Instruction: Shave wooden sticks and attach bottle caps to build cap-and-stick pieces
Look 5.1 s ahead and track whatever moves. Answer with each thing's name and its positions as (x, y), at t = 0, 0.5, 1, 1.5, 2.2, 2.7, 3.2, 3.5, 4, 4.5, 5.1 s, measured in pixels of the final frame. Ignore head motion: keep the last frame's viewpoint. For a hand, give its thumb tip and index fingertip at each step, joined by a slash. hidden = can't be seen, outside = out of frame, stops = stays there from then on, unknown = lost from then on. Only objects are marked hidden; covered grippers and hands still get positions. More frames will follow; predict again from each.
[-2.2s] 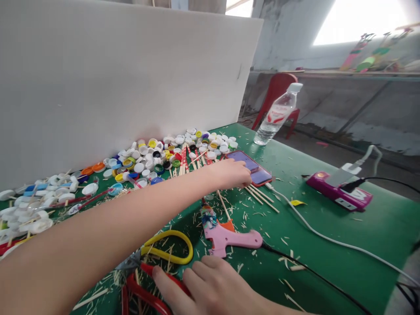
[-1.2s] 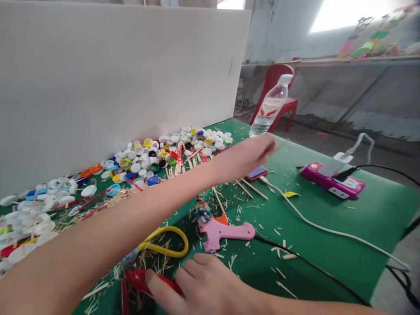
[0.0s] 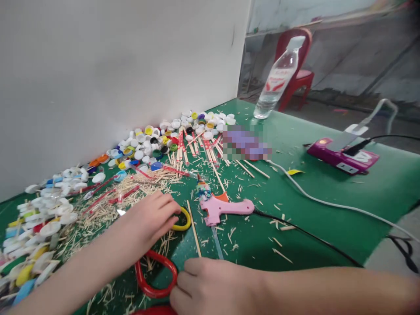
wooden stick: (194, 229) (192, 223) (166, 190) (37, 252) (56, 271) (40, 290) (43, 287) (41, 287) (39, 284) (47, 282) (49, 288)
red utility knife: (159, 311) outside outside (152, 279) (140, 283) (127, 293) (128, 295) (134, 283) (134, 275) (125, 292) (124, 298)
scissors with red and yellow handles: (146, 249) (146, 249) (146, 249) (146, 249) (146, 249) (146, 249) (139, 232) (139, 228) (132, 222) stops
left hand: (175, 216)/(177, 219) (200, 256)/(200, 259) (162, 195)/(166, 194) (18, 229)/(23, 227) (44, 247)/(41, 248) (8, 260)/(29, 276) (11, 257)/(28, 271) (7, 256)/(27, 268) (7, 257)/(26, 266) (20, 253)/(38, 266) (25, 257)/(43, 267)
right hand: (178, 312)/(180, 305) outside outside (173, 275)/(135, 283) (161, 283)/(128, 284) (142, 295)/(106, 296) (141, 304)/(116, 296) (148, 285)/(124, 279) (158, 262)/(115, 280) (141, 297)/(104, 296) (141, 308)/(106, 296)

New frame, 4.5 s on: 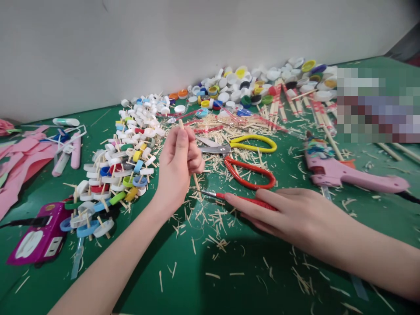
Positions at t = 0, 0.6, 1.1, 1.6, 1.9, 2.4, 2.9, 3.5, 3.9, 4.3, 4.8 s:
wooden stick: (191, 161) (201, 163) (200, 163) (198, 165) (199, 163) (196, 166) (194, 161) (199, 163) (199, 163) (200, 164) (198, 162)
red utility knife: (243, 201) (246, 205) (248, 204) (241, 210) (242, 213) (241, 218) (239, 211) (240, 213) (242, 215) (237, 214) (244, 216)
left hand: (188, 124)/(194, 142) (200, 126)/(203, 144) (198, 124)/(202, 142) (194, 126)/(200, 141) (198, 126)/(203, 143) (194, 129)/(199, 146) (192, 126)/(197, 145) (196, 126)/(202, 145) (197, 125)/(200, 146) (200, 124)/(202, 145) (193, 125)/(197, 145)
right hand: (253, 212)/(227, 195) (261, 219)/(230, 195) (258, 217)/(225, 196) (275, 220)/(220, 215) (271, 223)/(223, 214) (284, 237)/(238, 229) (269, 220)/(235, 221) (283, 234)/(261, 240) (288, 241)/(266, 246) (272, 235)/(250, 235) (277, 229)/(259, 238)

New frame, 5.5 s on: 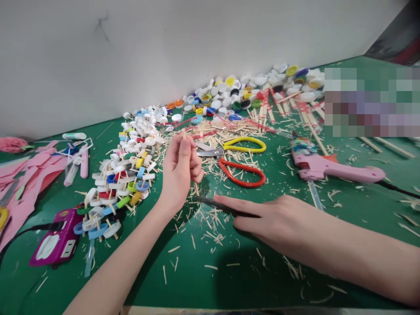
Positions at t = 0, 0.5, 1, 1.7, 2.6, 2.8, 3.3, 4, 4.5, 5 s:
wooden stick: (191, 165) (188, 164) (193, 165) (207, 168) (200, 158) (194, 156) (195, 156) (193, 153) stops
red utility knife: (234, 210) (232, 205) (235, 212) (241, 218) (236, 201) (231, 201) (232, 203) (230, 198) (235, 205) (233, 200)
left hand: (188, 137)/(193, 149) (187, 139)/(187, 147) (194, 140)/(192, 148) (206, 143)/(208, 152) (199, 135)/(199, 143) (197, 133)/(198, 143) (196, 131)/(198, 136) (196, 131)/(198, 141) stops
right hand: (265, 224)/(248, 230) (259, 212)/(240, 219) (266, 226)/(251, 230) (273, 236)/(263, 240) (251, 206)/(241, 210) (251, 206)/(242, 212) (248, 206)/(237, 212) (251, 205)/(236, 209) (258, 216)/(246, 223) (250, 207)/(228, 203)

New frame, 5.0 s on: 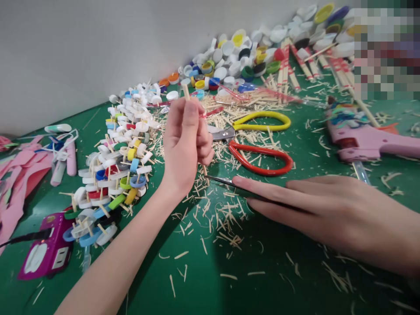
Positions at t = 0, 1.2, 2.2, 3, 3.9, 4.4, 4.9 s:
red utility knife: (253, 194) hidden (261, 209) (253, 197) (255, 194) (250, 190) (255, 193)
left hand: (198, 97)/(202, 118) (199, 93)/(208, 113) (197, 92)/(202, 118) (180, 97)/(194, 111) (189, 98)/(199, 120) (197, 94)/(204, 123) (202, 99)/(214, 117)

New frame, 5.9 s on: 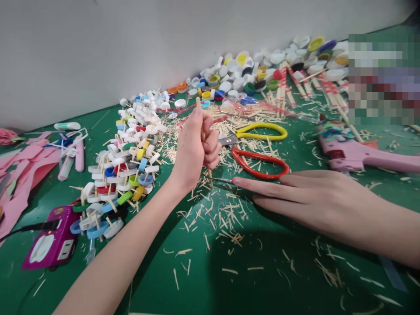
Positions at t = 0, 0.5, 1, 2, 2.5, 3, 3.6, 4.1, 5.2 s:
left hand: (198, 100)/(215, 123) (212, 95)/(214, 140) (200, 97)/(200, 137) (219, 97)/(210, 139) (202, 94)/(202, 135) (211, 94)/(207, 138) (216, 95)/(210, 139) (206, 96)/(206, 137) (191, 92)/(200, 138)
right hand: (280, 196)/(261, 203) (287, 204)/(283, 219) (284, 199)/(268, 207) (267, 204)/(263, 212) (285, 203)/(288, 216) (273, 195)/(255, 203) (287, 209)/(278, 222) (283, 211)/(267, 216) (275, 200)/(268, 211)

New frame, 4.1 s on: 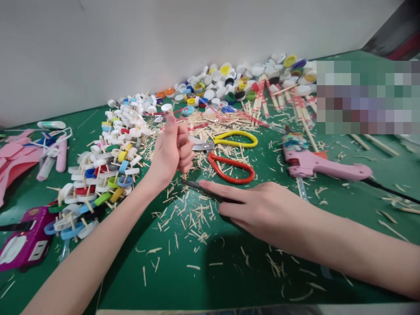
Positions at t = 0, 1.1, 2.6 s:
left hand: (175, 108)/(178, 144) (164, 104)/(173, 145) (159, 100)/(170, 146)
right hand: (245, 211)/(232, 216) (237, 201)/(233, 211) (229, 206)/(207, 189)

